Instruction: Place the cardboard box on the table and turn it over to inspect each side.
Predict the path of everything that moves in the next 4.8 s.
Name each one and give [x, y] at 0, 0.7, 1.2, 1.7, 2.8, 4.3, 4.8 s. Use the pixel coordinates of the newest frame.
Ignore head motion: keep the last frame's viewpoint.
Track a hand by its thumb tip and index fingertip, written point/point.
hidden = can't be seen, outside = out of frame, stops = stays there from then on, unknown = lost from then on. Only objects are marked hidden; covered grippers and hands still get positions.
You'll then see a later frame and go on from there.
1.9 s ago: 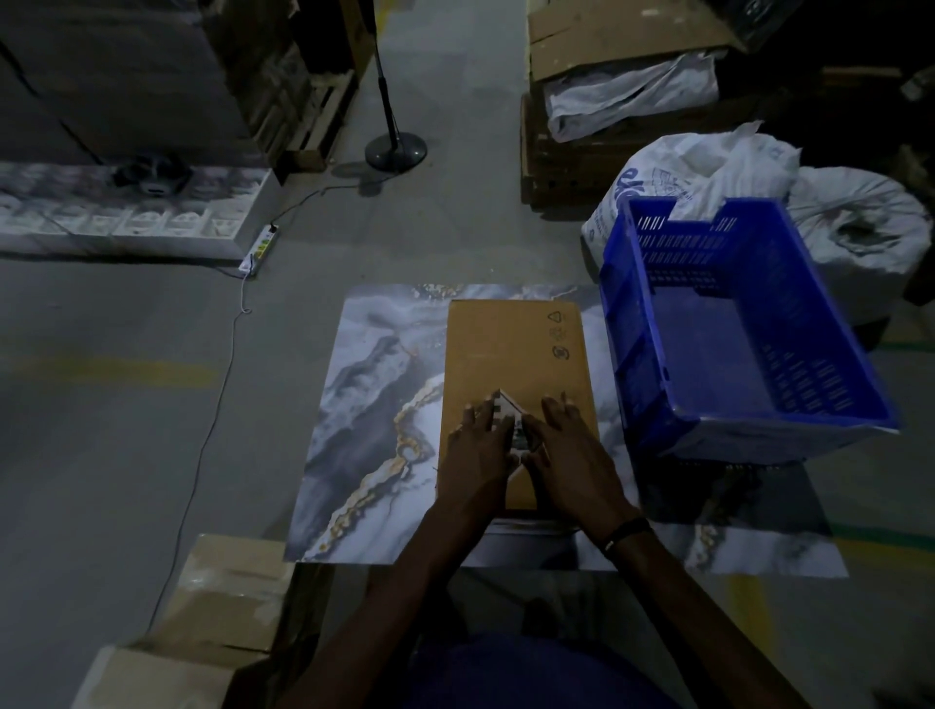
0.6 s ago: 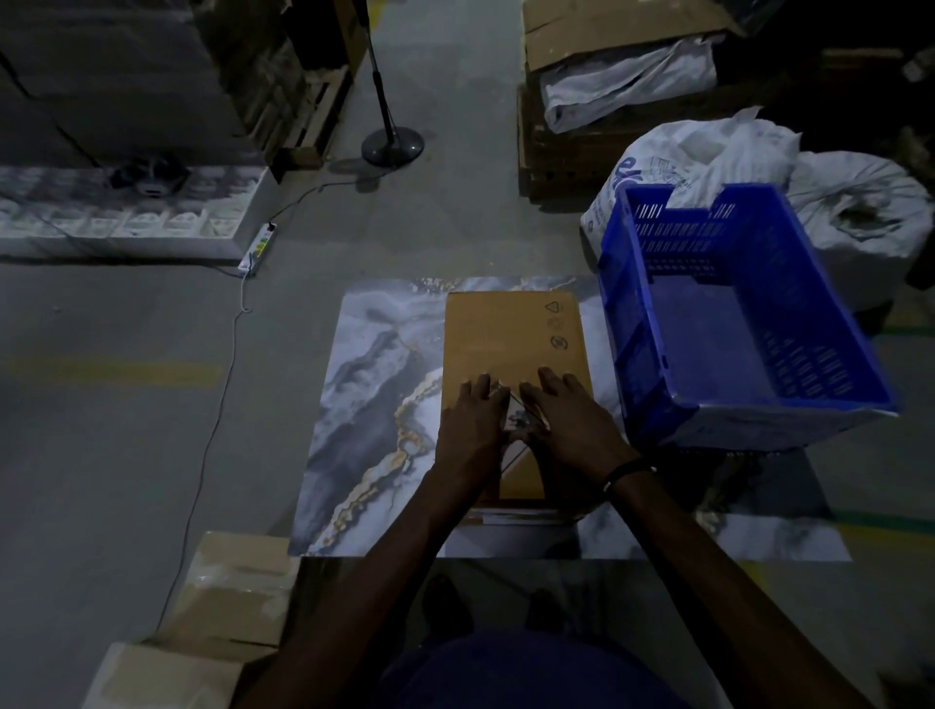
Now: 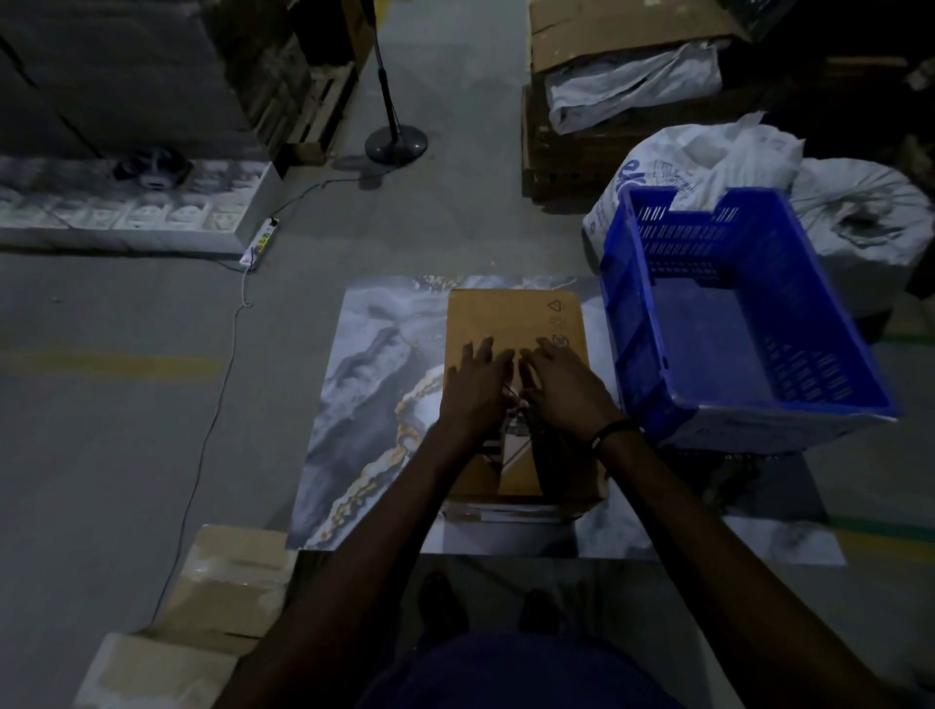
brown cardboard box with hazard and barcode labels: [519, 395] [518, 394] [516, 396] [501, 373] [487, 387] [476, 378] [507, 389]
left hand: [509, 400]/[508, 349] [515, 412]/[510, 372] [517, 419]/[506, 376] [513, 367]/[456, 358] [447, 381]/[422, 345] [481, 346]/[436, 356] [456, 376]/[453, 363]
right hand: [528, 387]/[524, 353] [528, 410]/[524, 371] [538, 416]/[573, 362] [527, 369]/[529, 342] [495, 385]/[513, 351] [521, 364]/[541, 344] [525, 379]/[539, 352]

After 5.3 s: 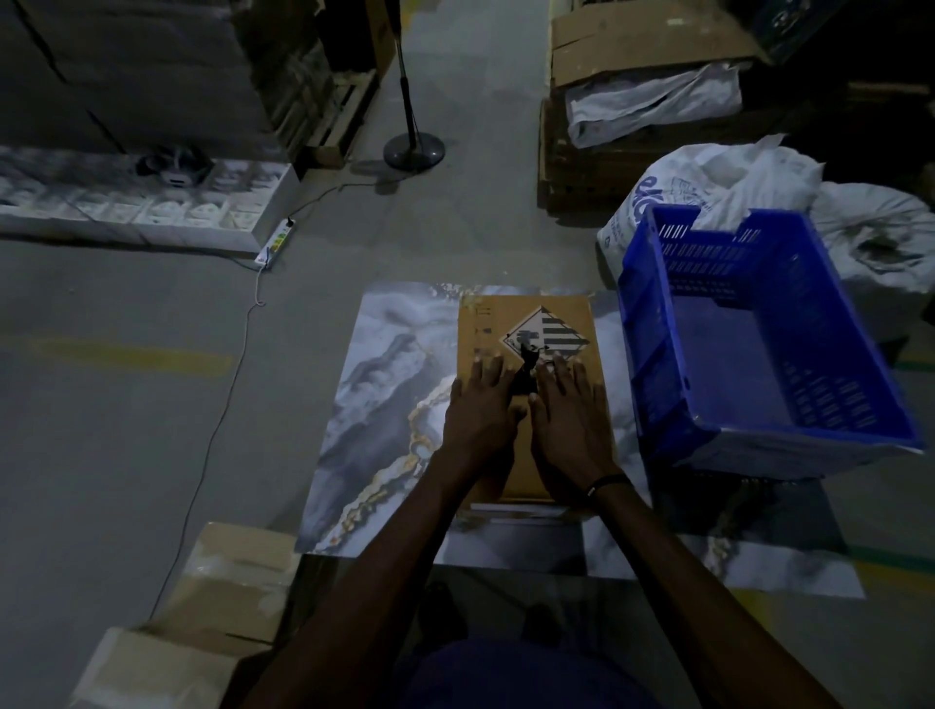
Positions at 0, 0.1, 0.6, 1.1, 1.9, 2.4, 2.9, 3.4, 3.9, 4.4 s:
brown cardboard box with hazard and barcode labels: [529, 401] [528, 402] [528, 399] [528, 402] [528, 403] [528, 408] [527, 379] [523, 362] [532, 375] [528, 398]
left hand: [521, 402]/[514, 364] [519, 405]/[515, 371] [539, 384]/[526, 343] [546, 418]/[539, 378] [532, 427]/[510, 373] [522, 408]/[471, 365] [512, 390]/[456, 354] [496, 397]/[440, 350] [490, 428]/[442, 376] [473, 363]/[440, 360]
right hand: [539, 392]/[544, 364] [541, 395]/[542, 370] [558, 409]/[570, 367] [557, 417]/[567, 371] [527, 379]/[535, 342] [546, 389]/[590, 352] [543, 375]/[607, 333] [542, 386]/[597, 342] [553, 429]/[609, 363] [593, 390]/[640, 331]

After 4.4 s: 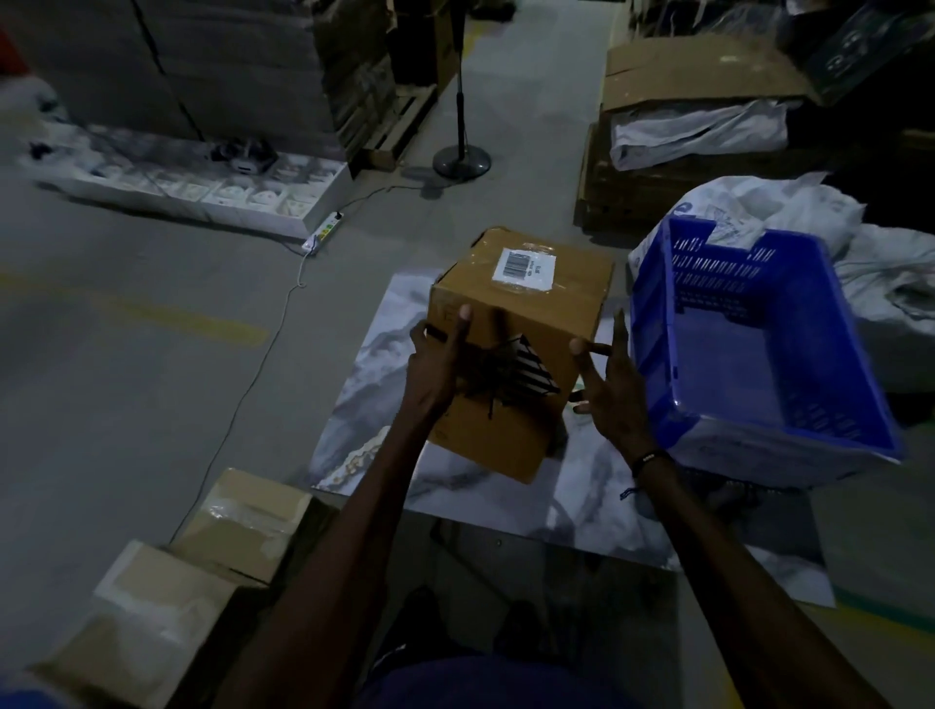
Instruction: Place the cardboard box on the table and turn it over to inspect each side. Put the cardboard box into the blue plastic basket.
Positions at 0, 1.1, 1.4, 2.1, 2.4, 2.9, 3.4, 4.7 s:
brown cardboard box with hazard and barcode labels: [517, 351] [487, 340] [490, 342] [489, 303] [598, 168] outside outside [834, 221]
left hand: [471, 310]/[447, 315] [441, 299]/[399, 302] [467, 315]/[421, 308] [451, 259]/[421, 245] [539, 101]/[499, 91] [882, 17]/[809, 22] [887, 130]/[831, 140] [747, 202]/[719, 190]
right hand: [572, 344]/[624, 304] [554, 312]/[579, 296] [542, 336]/[575, 326] [569, 282]/[569, 275] [729, 122]/[711, 133] outside outside [887, 216]/[911, 198]

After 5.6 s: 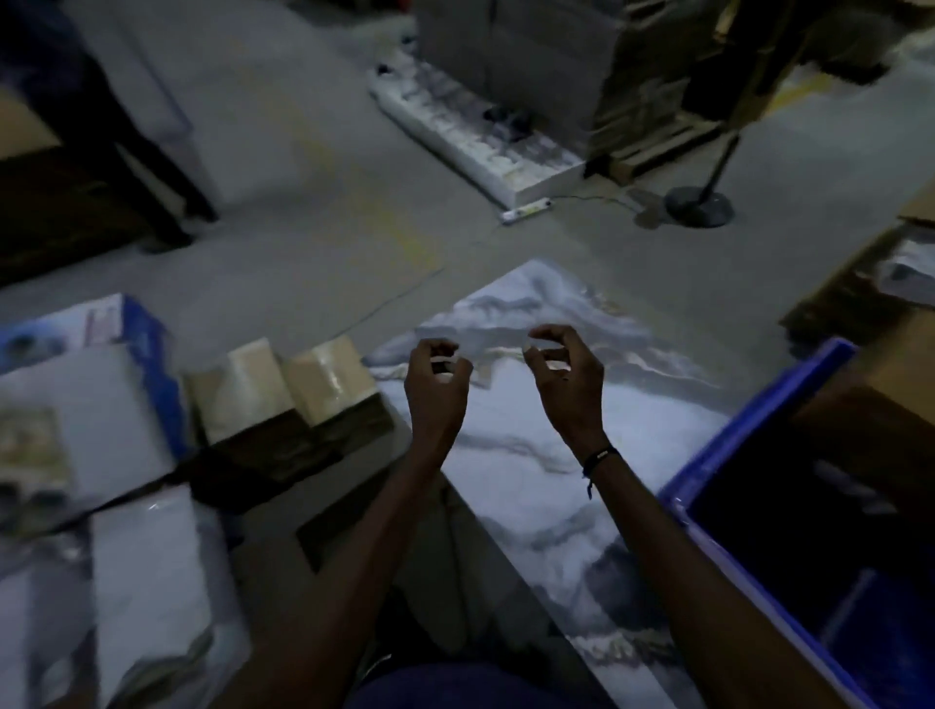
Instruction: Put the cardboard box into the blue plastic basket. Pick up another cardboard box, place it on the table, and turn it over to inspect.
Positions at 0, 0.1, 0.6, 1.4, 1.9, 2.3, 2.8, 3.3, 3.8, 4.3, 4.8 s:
light tan cardboard box with taped seam: [245, 406] [245, 406] [245, 406] [242, 394] [269, 411] [267, 392] [306, 287] [454, 287] [556, 406] [559, 424] [558, 429]
left hand: [462, 363]/[453, 350] [397, 367]/[387, 358] [189, 394]/[180, 389] [193, 380]/[176, 398] [219, 392]/[196, 416] [207, 369]/[184, 392] [210, 253]/[198, 261] [342, 230]/[340, 227] [492, 356]/[485, 349] [504, 374]/[501, 351] [537, 393]/[564, 369]
right hand: [528, 349]/[535, 337] [454, 351]/[461, 336] [253, 360]/[262, 343] [248, 348]/[276, 336] [250, 385]/[279, 377] [248, 366]/[267, 356] [262, 258]/[294, 253] [399, 266]/[433, 270] [530, 397]/[568, 411] [541, 412]/[593, 424] [543, 391]/[575, 381]

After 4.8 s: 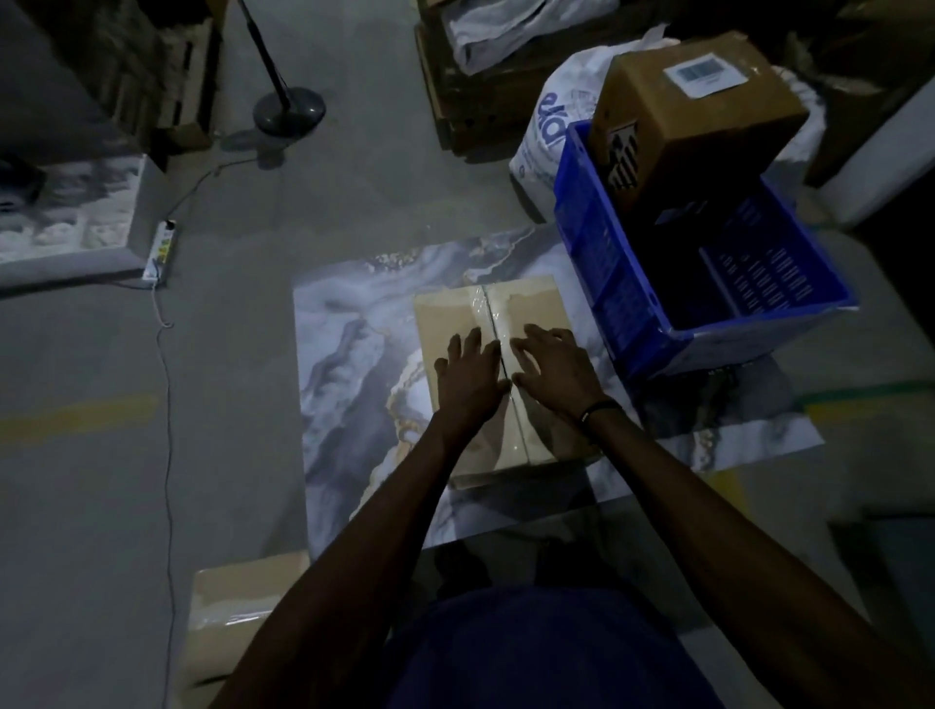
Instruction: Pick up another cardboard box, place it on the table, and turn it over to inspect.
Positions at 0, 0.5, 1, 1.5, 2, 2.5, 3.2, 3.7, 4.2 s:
left hand: [508, 383]/[494, 342] [513, 425]/[498, 383] [517, 435]/[503, 400] [516, 392]/[491, 336] [520, 419]/[502, 362] [506, 455]/[507, 424] [516, 444]/[501, 385] [507, 482]/[493, 429] [478, 433]/[485, 400]
right hand: [515, 377]/[517, 340] [529, 414]/[521, 377] [542, 430]/[531, 395] [520, 375]/[515, 346] [529, 394]/[520, 355] [541, 437]/[527, 398] [528, 421]/[520, 379] [548, 465]/[543, 412] [560, 411]/[547, 390]

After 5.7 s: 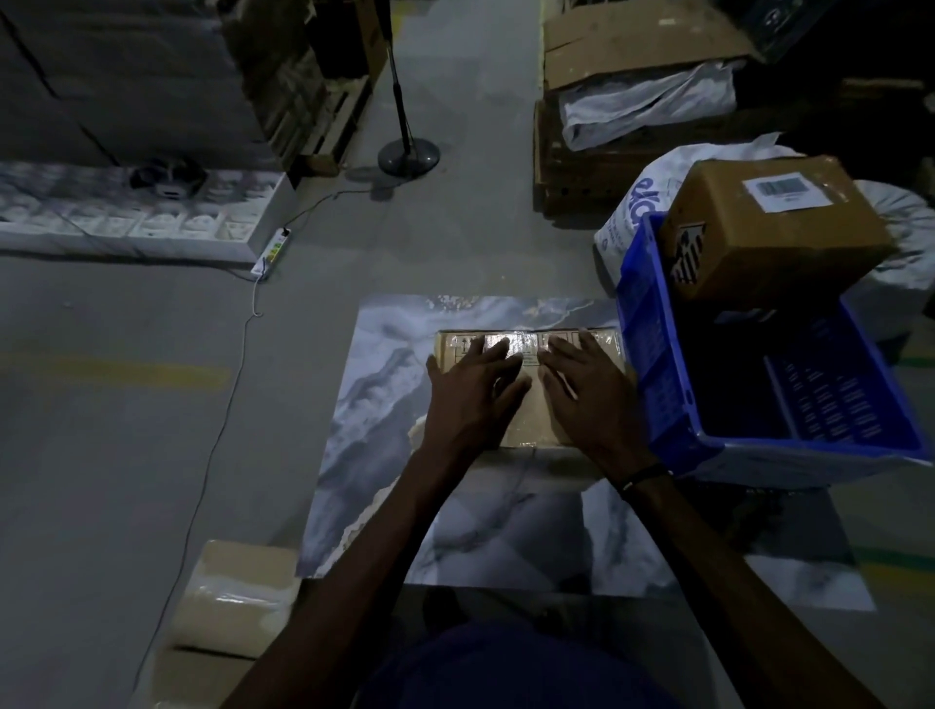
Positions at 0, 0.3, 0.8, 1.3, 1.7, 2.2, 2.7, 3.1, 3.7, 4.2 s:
left hand: [525, 373]/[513, 370] [525, 372]/[515, 371] [525, 375]/[514, 375] [524, 392]/[522, 381] [523, 406]/[521, 395] [529, 404]/[529, 385] [526, 384]/[522, 381] [528, 381]/[525, 378] [526, 403]/[523, 388] [527, 402]/[523, 405]
right hand: [546, 368]/[542, 353] [546, 368]/[544, 363] [547, 373]/[546, 365] [547, 387]/[544, 378] [549, 403]/[545, 386] [549, 394]/[544, 380] [547, 377]/[545, 366] [546, 371]/[543, 357] [548, 397]/[544, 381] [545, 391]/[544, 376]

